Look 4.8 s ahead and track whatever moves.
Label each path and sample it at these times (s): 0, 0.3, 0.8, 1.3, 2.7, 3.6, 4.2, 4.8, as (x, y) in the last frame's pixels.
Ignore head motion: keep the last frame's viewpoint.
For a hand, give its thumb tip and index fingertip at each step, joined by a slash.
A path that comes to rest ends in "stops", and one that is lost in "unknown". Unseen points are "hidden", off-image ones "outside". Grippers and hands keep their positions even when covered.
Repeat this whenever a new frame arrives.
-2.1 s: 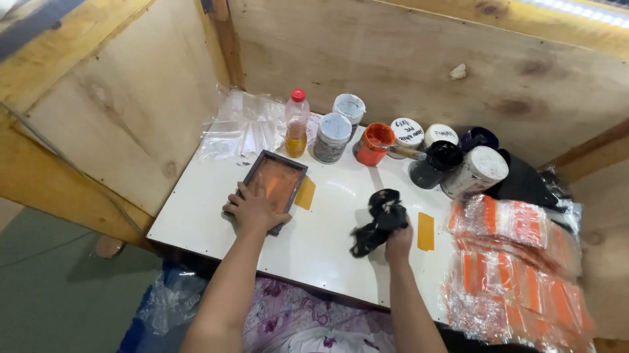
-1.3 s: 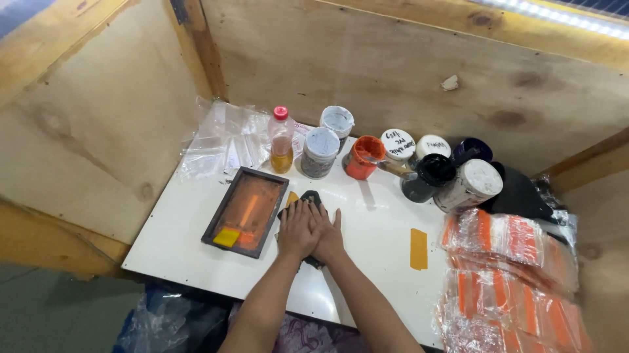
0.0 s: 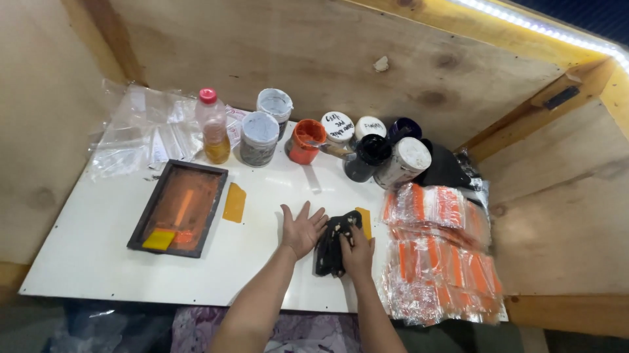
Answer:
black patterned cloth rag: (336, 241) (298, 241) (299, 214) (322, 204) (252, 234) (256, 228) (86, 216) (86, 216)
left hand: (285, 214)/(312, 208) (280, 209)/(306, 212) (297, 219)/(307, 217) (310, 230)/(307, 219) (263, 237)/(248, 230) (246, 238)/(246, 216) (156, 207)/(139, 197) (156, 206)/(153, 200)
right hand: (336, 237)/(344, 224) (296, 234)/(302, 224) (296, 209)/(296, 210) (328, 227)/(316, 215) (306, 225)/(267, 205) (292, 223)/(245, 213) (319, 194)/(303, 186) (236, 218)/(234, 206)

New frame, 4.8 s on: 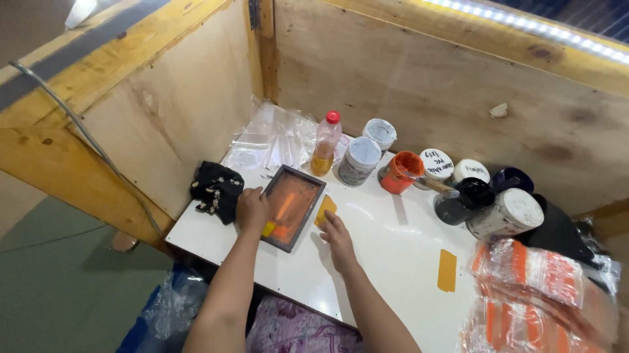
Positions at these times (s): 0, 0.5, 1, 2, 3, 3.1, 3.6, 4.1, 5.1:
clear plastic bag: hidden (263, 129) (272, 136) (383, 248) (395, 213) (397, 219) (387, 240) (390, 237) (393, 241)
left hand: (262, 195)/(260, 190) (260, 154)/(249, 138) (264, 146)/(265, 146) (347, 234)/(336, 218) (356, 202)/(365, 196) (354, 212)/(362, 208) (349, 247)/(346, 234) (348, 251)/(338, 236) (347, 248)/(336, 232)
right hand: (326, 221)/(325, 211) (340, 189)/(339, 184) (347, 204)/(344, 197) (430, 253)/(433, 250) (424, 230)/(421, 230) (428, 240)/(425, 242) (415, 267)/(424, 259) (422, 272)/(435, 265) (421, 275)/(431, 274)

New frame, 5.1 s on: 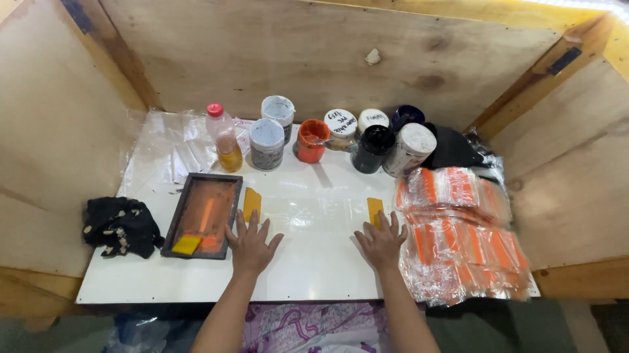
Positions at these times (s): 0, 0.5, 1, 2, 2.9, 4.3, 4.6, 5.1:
dark screen-printing frame with orange mesh: (204, 216) (204, 216) (209, 216) (357, 211) (358, 217) stops
small yellow squeegee: (187, 244) (187, 244) (244, 242) (348, 239) (355, 243) stops
left hand: (281, 234)/(268, 222) (303, 191)/(291, 182) (189, 217)/(187, 211) (339, 253)/(326, 218) (346, 256)/(333, 221) (347, 256)/(337, 232) (340, 241)/(333, 219) (347, 250)/(343, 217)
right hand: (357, 230)/(366, 225) (336, 162)/(369, 144) (260, 220)/(264, 205) (384, 238)/(391, 223) (389, 237)/(388, 223) (388, 241)/(383, 227) (365, 241)/(369, 230) (358, 251)/(354, 242)

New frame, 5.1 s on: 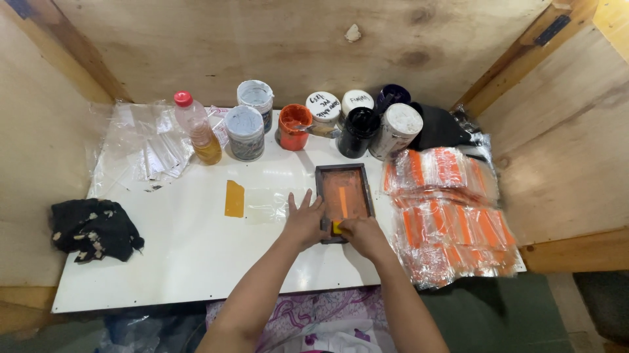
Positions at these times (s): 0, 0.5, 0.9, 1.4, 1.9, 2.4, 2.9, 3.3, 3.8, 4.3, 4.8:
small yellow squeegee: (338, 227) (355, 215) (353, 223) (338, 223) (344, 188) (343, 208) (344, 203) (346, 227) (353, 227) (342, 190) (353, 224)
right hand: (344, 235)/(340, 227) (359, 218)/(355, 210) (363, 229)/(361, 228) (344, 224)/(346, 223) (350, 193)/(349, 185) (346, 214)/(346, 205) (349, 215)/(345, 208) (358, 229)/(353, 231) (366, 233)/(358, 227) (350, 195)/(343, 194) (359, 224)/(355, 217)

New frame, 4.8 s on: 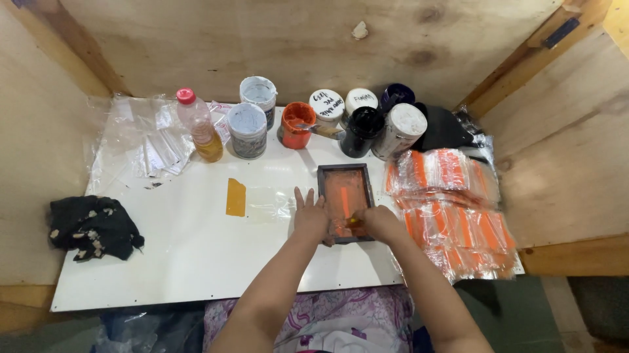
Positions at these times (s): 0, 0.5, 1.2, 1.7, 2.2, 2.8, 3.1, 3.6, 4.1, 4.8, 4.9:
small yellow squeegee: (353, 222) (342, 193) (350, 177) (356, 227) (342, 189) (349, 179) (345, 188) (350, 219) (352, 199) (348, 180) (348, 185)
right hand: (359, 221)/(355, 214) (348, 197)/(343, 195) (359, 178)/(351, 178) (370, 226)/(363, 226) (351, 191)/(345, 192) (356, 187)/(350, 183) (353, 191)/(346, 190) (359, 219)/(351, 215) (363, 203)/(357, 204) (360, 181)/(352, 179) (358, 184)/(351, 183)

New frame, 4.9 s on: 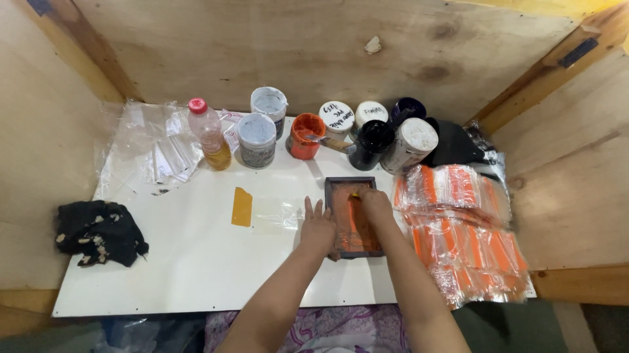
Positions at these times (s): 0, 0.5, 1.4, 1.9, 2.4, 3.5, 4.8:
small yellow squeegee: (355, 196) (353, 231) (361, 200) (353, 218) (364, 198) (363, 244) (368, 243)
left hand: (336, 257)/(332, 217) (335, 256)/(332, 215) (338, 241)/(335, 218) (337, 236)/(336, 217) (342, 237)/(334, 217) (321, 229)/(313, 210) (321, 229)/(314, 212)
right hand: (366, 195)/(359, 194) (361, 232)/(353, 226) (370, 207)/(359, 200) (361, 224)/(356, 217) (369, 203)/(364, 200) (381, 234)/(389, 227) (382, 235)/(384, 232)

